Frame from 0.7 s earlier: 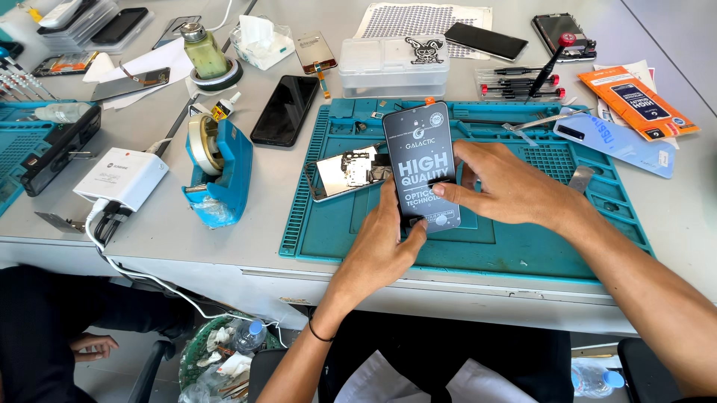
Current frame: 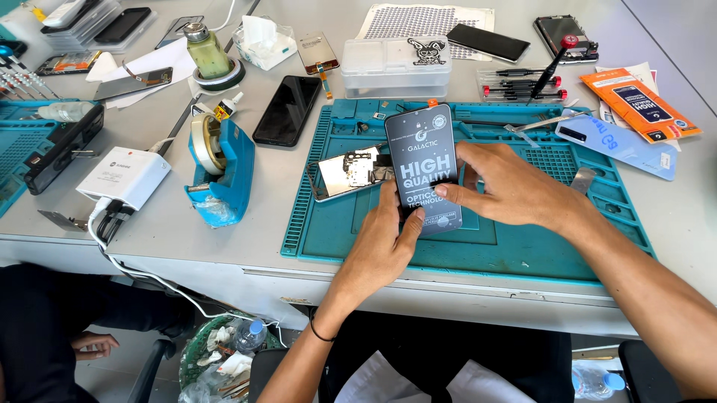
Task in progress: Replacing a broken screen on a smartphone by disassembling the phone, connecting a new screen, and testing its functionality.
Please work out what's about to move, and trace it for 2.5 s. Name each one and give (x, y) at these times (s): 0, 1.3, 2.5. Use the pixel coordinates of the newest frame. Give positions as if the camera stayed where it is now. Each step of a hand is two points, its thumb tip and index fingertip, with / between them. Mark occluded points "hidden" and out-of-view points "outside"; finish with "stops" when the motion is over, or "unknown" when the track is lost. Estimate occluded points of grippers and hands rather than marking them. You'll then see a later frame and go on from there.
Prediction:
right hand: (445, 187)/(446, 173) (442, 186)/(446, 175) (455, 193)/(469, 182)

